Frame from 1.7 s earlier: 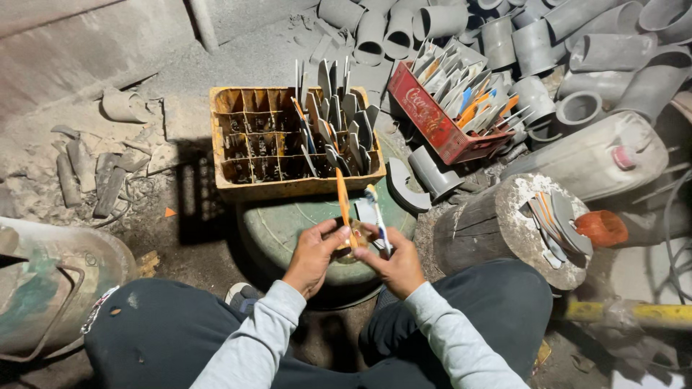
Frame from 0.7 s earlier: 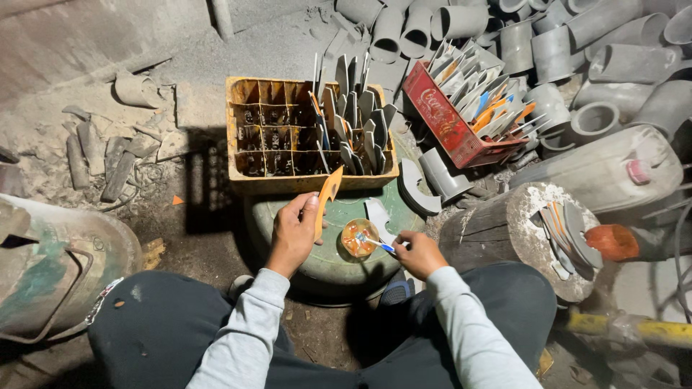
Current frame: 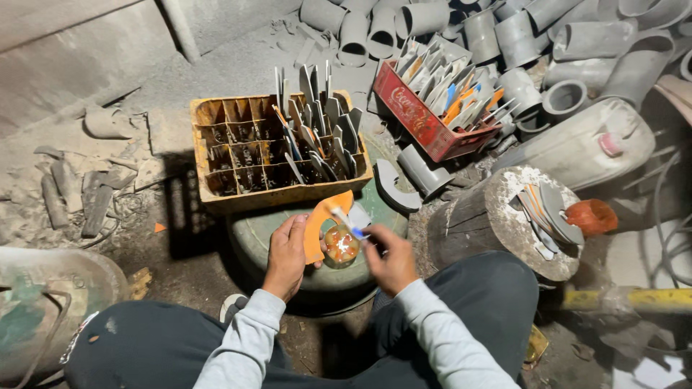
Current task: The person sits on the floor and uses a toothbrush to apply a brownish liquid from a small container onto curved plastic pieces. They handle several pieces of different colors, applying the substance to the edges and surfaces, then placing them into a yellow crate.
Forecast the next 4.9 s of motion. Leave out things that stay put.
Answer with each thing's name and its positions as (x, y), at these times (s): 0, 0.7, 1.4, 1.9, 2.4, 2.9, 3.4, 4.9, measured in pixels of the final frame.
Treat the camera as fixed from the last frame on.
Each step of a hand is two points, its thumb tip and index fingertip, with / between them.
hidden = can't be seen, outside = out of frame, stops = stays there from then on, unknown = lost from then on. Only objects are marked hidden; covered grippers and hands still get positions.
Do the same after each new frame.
orange curved plastic piece: (319, 216) (317, 214) (315, 216) (318, 218) (315, 219) (312, 219) (312, 222) (355, 260)
blue and white toothbrush: (356, 230) (383, 209) (366, 222) (391, 209) (372, 222) (344, 239) (335, 248) (385, 222)
left hand: (299, 217)/(318, 217) (295, 214)/(315, 216) (294, 215)/(314, 218) (296, 217)/(315, 218) (295, 216)/(312, 219) (288, 217)/(309, 219) (287, 217)/(308, 221) (327, 282)/(343, 224)
right hand: (369, 238)/(370, 226) (395, 222)/(394, 213) (385, 238)/(379, 224) (400, 219)/(399, 212) (381, 236)/(379, 227) (358, 255)/(355, 244) (355, 263)/(350, 249) (383, 238)/(390, 251)

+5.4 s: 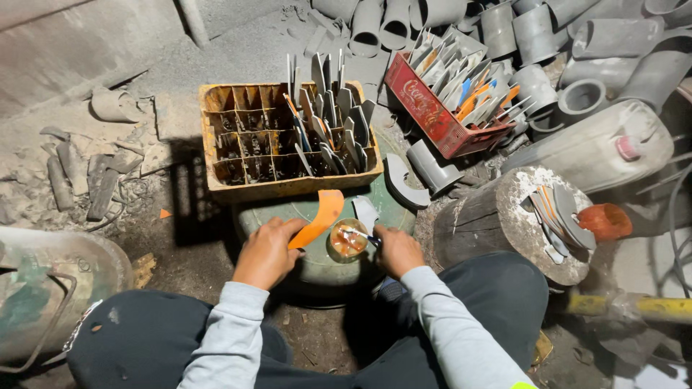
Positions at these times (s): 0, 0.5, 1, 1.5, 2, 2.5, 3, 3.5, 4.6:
orange curved plastic piece: (322, 220) (323, 221) (332, 234) (334, 237) (338, 238) (339, 234) (344, 240) (335, 231) (339, 234)
blue and white toothbrush: (368, 238) (384, 241) (371, 247) (373, 240) (376, 229) (371, 244) (377, 228) (372, 248) (371, 231)
left hand: (301, 254)/(305, 226) (303, 255)/(304, 228) (309, 264)/(315, 239) (311, 266)/(315, 241) (310, 266)/(315, 246) (311, 263)/(317, 244) (309, 264)/(322, 243) (319, 265)/(317, 242) (318, 268)/(317, 243)
right hand: (382, 250)/(378, 235) (395, 242)/(395, 239) (387, 249)/(385, 240) (389, 250)/(384, 240) (390, 241)/(387, 233) (388, 251)/(384, 242) (392, 238)/(389, 229) (389, 252)/(385, 243) (386, 240)/(383, 230)

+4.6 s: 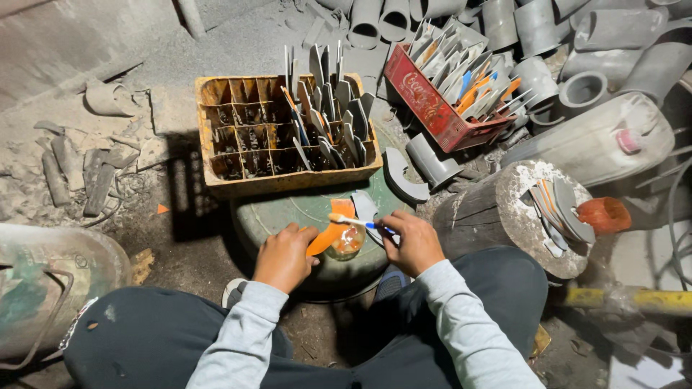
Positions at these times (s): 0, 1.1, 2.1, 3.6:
orange curved plastic piece: (335, 229) (306, 206) (299, 201) (339, 218)
blue and white toothbrush: (368, 225) (374, 229) hidden (398, 192)
left hand: (315, 263)/(313, 238) (308, 240)/(289, 212) (301, 227)/(307, 203) (329, 239)/(346, 235)
right hand: (383, 234)/(379, 224) (385, 233)/(385, 226) (402, 262)/(395, 247) (403, 205)/(400, 198)

